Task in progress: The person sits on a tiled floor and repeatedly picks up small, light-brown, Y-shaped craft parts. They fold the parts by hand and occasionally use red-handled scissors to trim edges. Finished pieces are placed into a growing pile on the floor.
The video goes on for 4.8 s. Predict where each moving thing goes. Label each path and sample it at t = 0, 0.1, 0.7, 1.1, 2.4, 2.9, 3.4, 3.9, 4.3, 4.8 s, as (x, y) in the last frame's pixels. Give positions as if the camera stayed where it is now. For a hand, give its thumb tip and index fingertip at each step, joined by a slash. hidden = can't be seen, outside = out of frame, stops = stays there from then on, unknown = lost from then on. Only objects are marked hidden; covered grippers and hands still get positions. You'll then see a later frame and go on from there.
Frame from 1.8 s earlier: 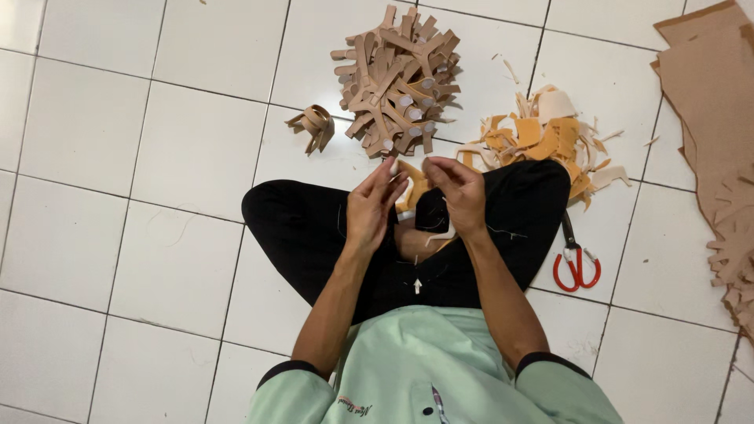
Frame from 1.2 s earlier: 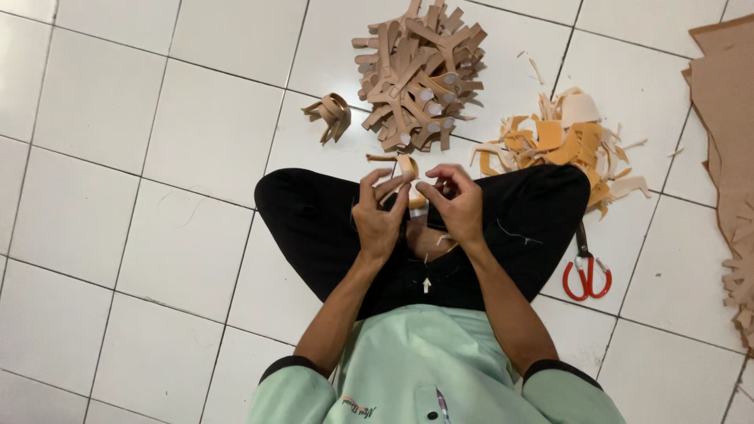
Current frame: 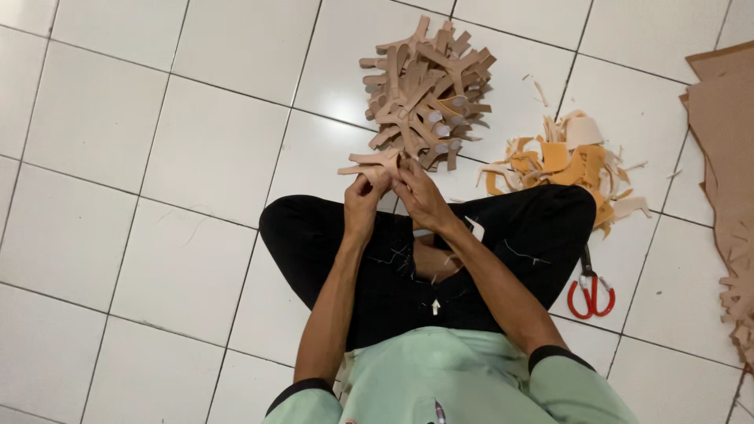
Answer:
nested bundle of folded tan straps: (375, 171) (378, 175) (342, 167) (328, 140) (413, 195) (412, 216) (404, 209) (402, 205) (351, 164) (342, 162)
tan Y-shaped strap: hidden hidden hidden (423, 87) (462, 197) (453, 213) (451, 203) (446, 196) (422, 148) (422, 133)
left hand: (388, 175)/(390, 175) (396, 182)/(393, 182) (348, 167)/(355, 181) (346, 135)/(351, 137) (445, 204)/(430, 194) (449, 224)/(432, 205) (442, 218)/(434, 207) (441, 219)/(432, 208) (372, 176)/(368, 170) (360, 179)/(359, 174)
right hand: (393, 181)/(388, 169) (399, 189)/(393, 176) (390, 174)/(384, 164) (405, 117)/(420, 95) (493, 201)/(486, 190) (484, 206)/(470, 210) (474, 213)/(468, 209) (465, 211)/(473, 190) (431, 156)/(425, 156) (439, 159)/(436, 150)

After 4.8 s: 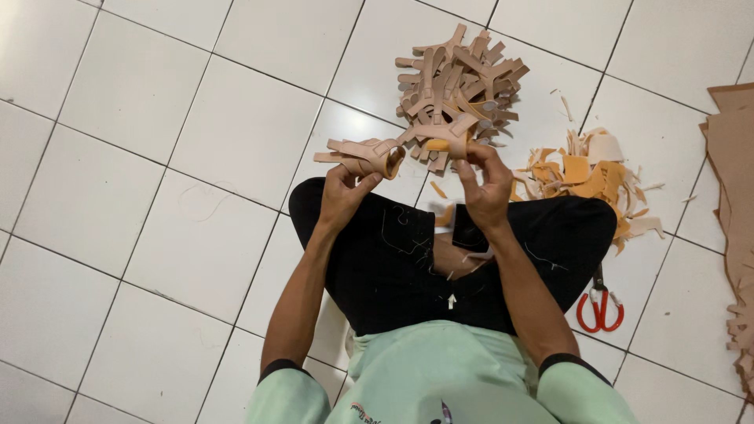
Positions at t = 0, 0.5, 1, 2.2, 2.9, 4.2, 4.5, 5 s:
nested bundle of folded tan straps: (368, 155) (388, 173) (405, 171) (346, 101) (351, 90) (367, 106) (404, 115) (412, 117)
pile of flat tan Y-shaped straps: (461, 94) (461, 94) (461, 94) (461, 94) (461, 94) (459, 98) (526, 110) (538, 122)
tan Y-shaped strap: (447, 135) (407, 173) (413, 168) hidden hidden hidden hidden hidden
left hand: (380, 175)/(380, 171) (405, 193)/(399, 174) (421, 194)/(416, 177) (330, 96)/(339, 96) (341, 88)/(351, 92) (371, 97)/(373, 102) (404, 108)/(404, 118) (390, 91)/(397, 123)
right hand: (460, 161)/(458, 153) (423, 197)/(428, 187) (433, 189)/(431, 180) (433, 180)/(439, 172) (398, 50)/(396, 27) (397, 116)/(411, 85) (458, 118)/(477, 87) (521, 170)/(533, 163)

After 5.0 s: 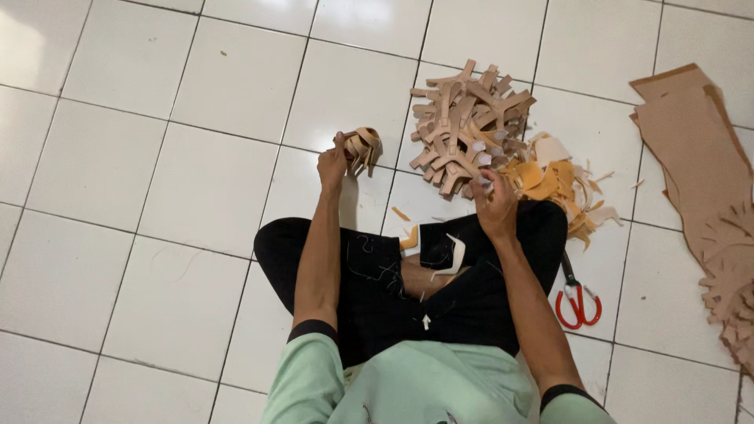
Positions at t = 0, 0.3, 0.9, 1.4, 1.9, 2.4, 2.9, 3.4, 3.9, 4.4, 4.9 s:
tan Y-shaped strap: hidden hidden (470, 184) (455, 233) (425, 253) (420, 251) (410, 240) (314, 156) (299, 152) stops
tan Y-shaped strap: hidden hidden hidden hidden hidden hidden hidden hidden (439, 219) (409, 242) (408, 242)
left hand: (340, 127)/(353, 155) (343, 157)/(342, 162) (422, 224)/(434, 234) (428, 249)/(435, 242) (404, 236)/(404, 218) (409, 251)/(406, 236) (402, 247)/(392, 231) (303, 158)/(291, 162) (418, 220)/(425, 218) (411, 245)/(399, 218) (410, 249)/(401, 234)
right hand: (474, 181)/(484, 172) (464, 180)/(477, 166) (462, 199)/(455, 191) (467, 225)/(446, 222) (443, 241)/(437, 234) (434, 249)/(435, 245) (420, 244)/(426, 239) (443, 180)/(448, 161) (488, 198)/(470, 212) (430, 245)/(433, 239) (423, 243)/(421, 233)

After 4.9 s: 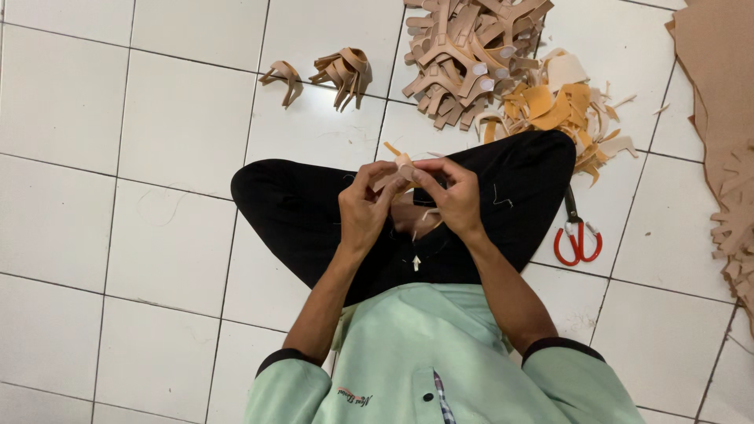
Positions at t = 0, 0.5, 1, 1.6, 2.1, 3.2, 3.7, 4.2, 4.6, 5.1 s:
tan Y-shaped strap: (398, 173) (396, 161) (290, 100) (292, 119) stops
tan Y-shaped strap: hidden hidden (468, 66) (425, 161) (435, 167) (388, 130) (395, 160) (338, 126) (323, 93) (323, 93)
left hand: (400, 180)/(390, 164) (346, 156)/(362, 158) (297, 102)/(263, 92) (402, 168)/(417, 180) (403, 185)/(406, 184) (362, 147)/(357, 124) (391, 171)/(384, 144) (350, 127)/(321, 102) (364, 162)/(361, 155) (367, 160)/(365, 157)
right hand: (415, 174)/(414, 162) (418, 161)/(416, 155) (452, 72)/(461, 48) (406, 164)/(409, 162) (498, 195)/(436, 148) (399, 143)/(399, 133) (409, 169)/(414, 161) (411, 168)/(413, 156) (449, 92)/(463, 74) (472, 46)/(482, 42)

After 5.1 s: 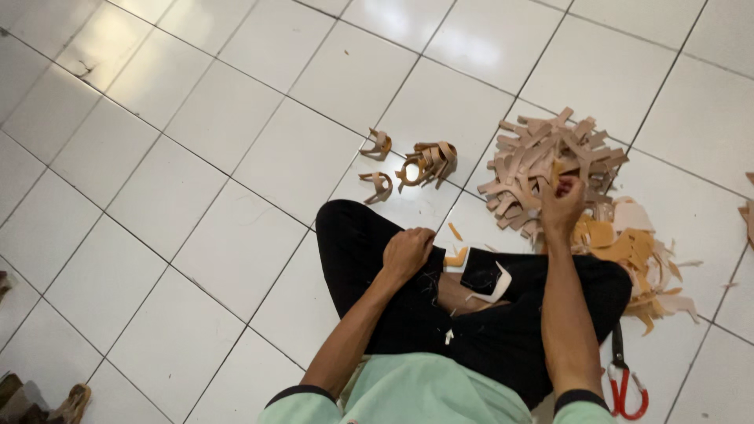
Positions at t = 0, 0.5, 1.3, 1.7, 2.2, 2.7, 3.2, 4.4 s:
tan Y-shaped strap: (557, 179) (504, 249) (462, 266) (464, 257) (404, 185) (392, 192) stops
tan Y-shaped strap: hidden hidden hidden hidden hidden (550, 177) (496, 189) (462, 258)
left hand: (432, 239)/(432, 235) (499, 264)/(502, 270) (425, 250)/(443, 243) (464, 259)/(462, 232) (426, 196)/(407, 163) (423, 239)/(422, 227) (458, 240)/(458, 234) (470, 267)/(469, 234)
right hand: (551, 178)/(561, 178) (532, 237)/(513, 225) (505, 261)/(490, 248) (480, 262)/(484, 258) (504, 227)/(511, 220) (545, 183)/(553, 174) (500, 207)/(503, 198) (477, 267)/(484, 261)

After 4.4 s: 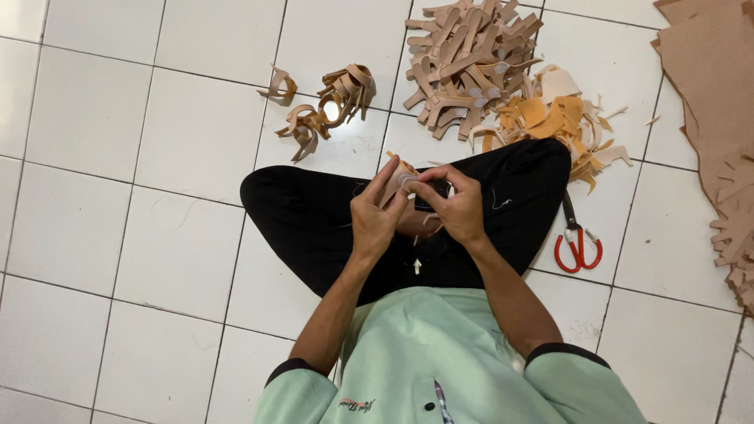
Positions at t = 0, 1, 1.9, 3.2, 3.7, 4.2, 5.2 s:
tan Y-shaped strap: (401, 181) (274, 127) stops
tan Y-shaped strap: hidden (488, 36) (454, 143) (372, 160) (306, 11) stops
tan Y-shaped strap: hidden hidden hidden hidden hidden (454, 87) (422, 190)
left hand: (406, 188)/(395, 155) (350, 159)/(346, 147) (406, 155)/(419, 160) (386, 170)/(366, 146) (353, 152)/(348, 141) (353, 152)/(351, 146) (383, 173)/(393, 166)
right hand: (413, 186)/(418, 178) (483, 49)/(490, 58) (505, 101)/(464, 103) (416, 177)/(424, 167) (439, 134)/(443, 126) (452, 96)/(454, 90) (441, 179)/(433, 170)

